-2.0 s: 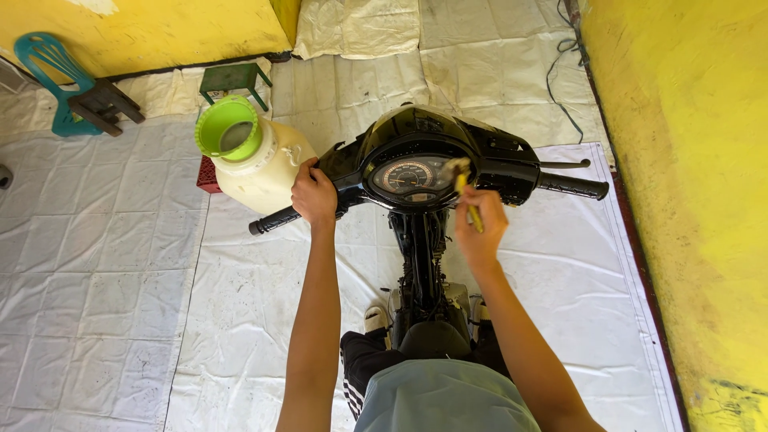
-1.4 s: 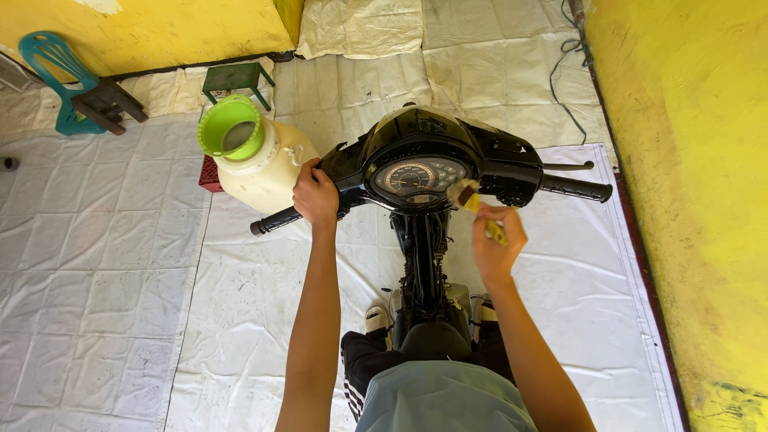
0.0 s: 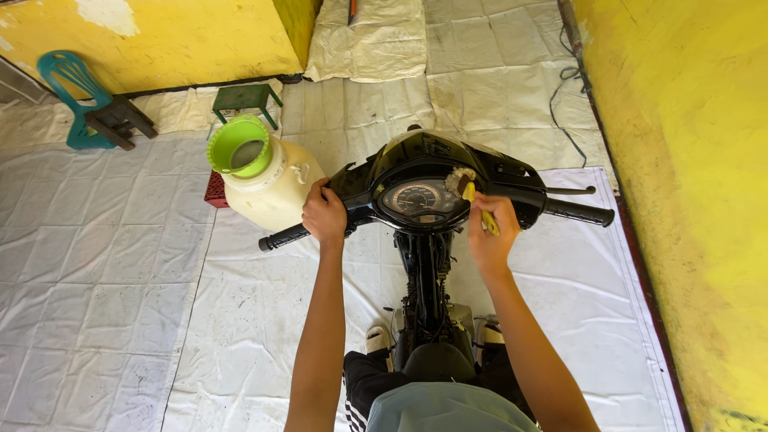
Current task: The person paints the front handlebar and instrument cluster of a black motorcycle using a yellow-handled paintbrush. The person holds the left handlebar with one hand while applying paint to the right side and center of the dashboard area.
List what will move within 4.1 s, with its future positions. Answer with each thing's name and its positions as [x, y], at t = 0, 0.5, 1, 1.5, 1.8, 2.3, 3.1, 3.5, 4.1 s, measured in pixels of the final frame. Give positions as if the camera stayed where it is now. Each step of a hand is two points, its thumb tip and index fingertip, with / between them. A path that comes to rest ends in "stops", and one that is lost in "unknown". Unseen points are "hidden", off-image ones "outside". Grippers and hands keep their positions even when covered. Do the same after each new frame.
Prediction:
yellow-handled paintbrush: [474, 199] [396, 181] [323, 179] [325, 151] [312, 182] [337, 217] [367, 234] [373, 239] [408, 251]
left hand: [324, 192]/[329, 184] [321, 193]/[324, 197] [307, 209]/[308, 219] [302, 208]/[305, 221] stops
right hand: [469, 203]/[468, 207] [394, 181]/[393, 179] [319, 167]/[321, 158] [320, 152]/[321, 144] [312, 183]/[306, 179] [340, 214]/[335, 210] [369, 240]/[361, 240] [375, 249]/[364, 247] [412, 271]/[397, 269]

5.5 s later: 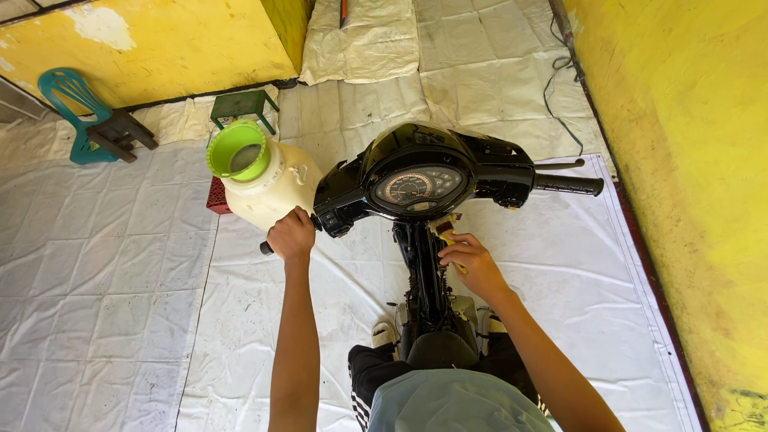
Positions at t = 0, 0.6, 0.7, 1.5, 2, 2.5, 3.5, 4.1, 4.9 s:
yellow-handled paintbrush: [450, 242] [444, 241] [437, 237] [469, 220] [474, 216] [476, 218] [419, 238] [390, 227] [485, 227]
left hand: [298, 210]/[301, 225] [297, 210]/[301, 224] [298, 210]/[302, 224] [296, 212]/[299, 226] [298, 204]/[303, 210] [424, 219]/[406, 166] [376, 188]/[373, 155] [365, 183]/[367, 157] [365, 186]/[368, 159]
right hand: [448, 256]/[441, 263] [439, 245]/[432, 250] [436, 242]/[427, 248] [474, 232]/[465, 237] [470, 225]/[463, 233] [471, 225]/[464, 234] [417, 241]/[412, 246] [393, 241]/[391, 251] [487, 238]/[481, 245]

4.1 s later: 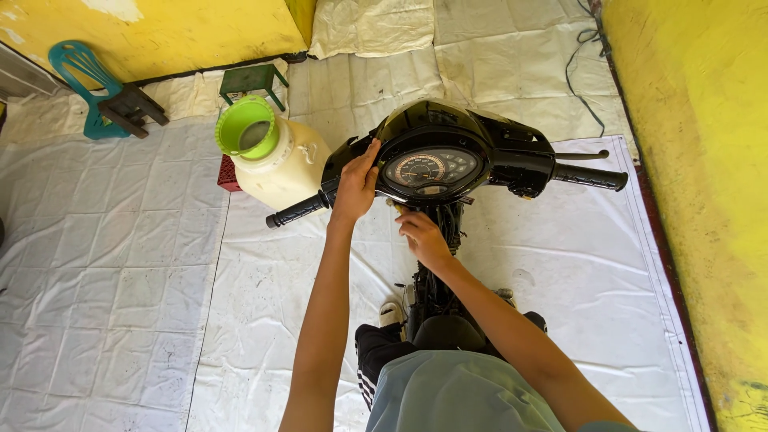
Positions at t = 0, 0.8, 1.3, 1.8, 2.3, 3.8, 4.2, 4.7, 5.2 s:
yellow-handled paintbrush: [402, 211] [502, 215] [508, 205] [411, 226] [351, 211] [361, 233] [341, 243] stops
left hand: [377, 165]/[380, 137] [377, 168]/[381, 140] [322, 171]/[330, 159] [303, 191]/[305, 194] [301, 194]/[304, 200] stops
right hand: [404, 226]/[402, 236] [502, 226]/[496, 233] [504, 214]/[496, 226] [407, 238]/[402, 248] [356, 219]/[354, 231] [364, 238]/[356, 235] [344, 248]/[339, 246] stops

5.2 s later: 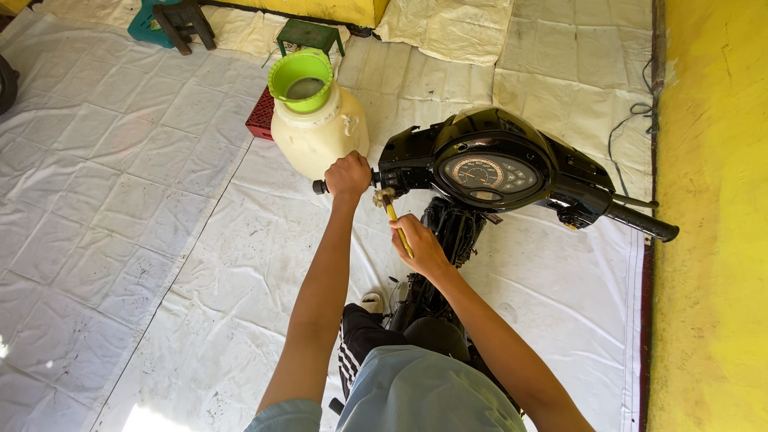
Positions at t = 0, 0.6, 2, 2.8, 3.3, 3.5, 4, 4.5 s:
yellow-handled paintbrush: [394, 218] [407, 223] [350, 188] [324, 161] [350, 186] [342, 205] [367, 199] [339, 205]
left hand: [358, 158]/[358, 166] [359, 159]/[358, 167] [321, 166]/[332, 177] [306, 167]/[322, 174] [310, 168]/[326, 176] stops
right hand: [395, 227]/[393, 225] [407, 231]/[405, 228] [350, 194]/[346, 190] [319, 154]/[329, 160] [338, 181]/[350, 185] [345, 192]/[354, 193] [349, 198]/[357, 193] [334, 211]/[333, 205]

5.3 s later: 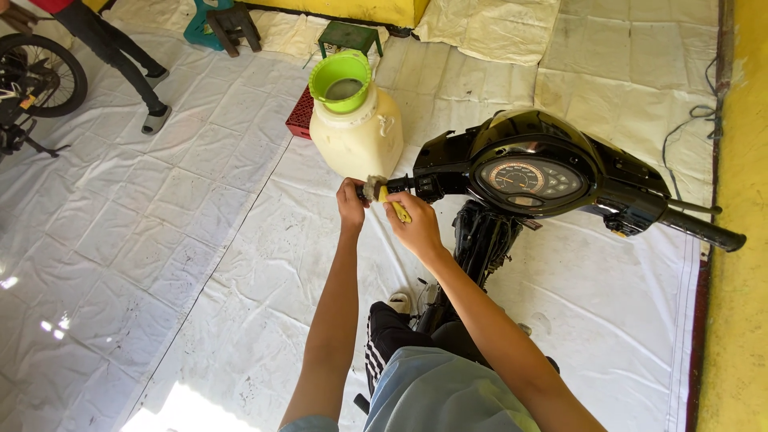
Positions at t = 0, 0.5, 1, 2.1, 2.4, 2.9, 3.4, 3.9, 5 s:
yellow-handled paintbrush: [385, 198] [402, 194] [458, 166] [394, 205] [413, 213] [383, 179] [405, 219] [386, 211] [399, 202]
right hand: [388, 202]/[390, 201] [399, 194]/[403, 192] [458, 165]/[459, 166] [395, 216]/[397, 212] [414, 220]/[413, 217] [380, 175]/[384, 180] [404, 220]/[404, 217] [379, 214]/[381, 207] [399, 204]/[395, 202]

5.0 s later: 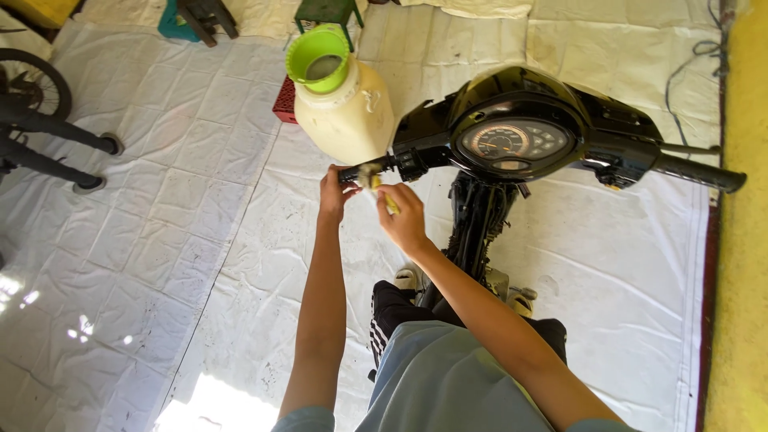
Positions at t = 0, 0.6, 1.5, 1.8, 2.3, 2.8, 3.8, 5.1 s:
yellow-handled paintbrush: [378, 187] [374, 192] [482, 194] [503, 196] [450, 194] [479, 213] [417, 160] [422, 121]
right hand: [378, 190]/[374, 188] [378, 202]/[372, 198] [483, 203]/[481, 195] [502, 203]/[500, 195] [455, 202]/[451, 193] [477, 221]/[473, 214] [421, 168]/[422, 157] [422, 123]/[422, 122]

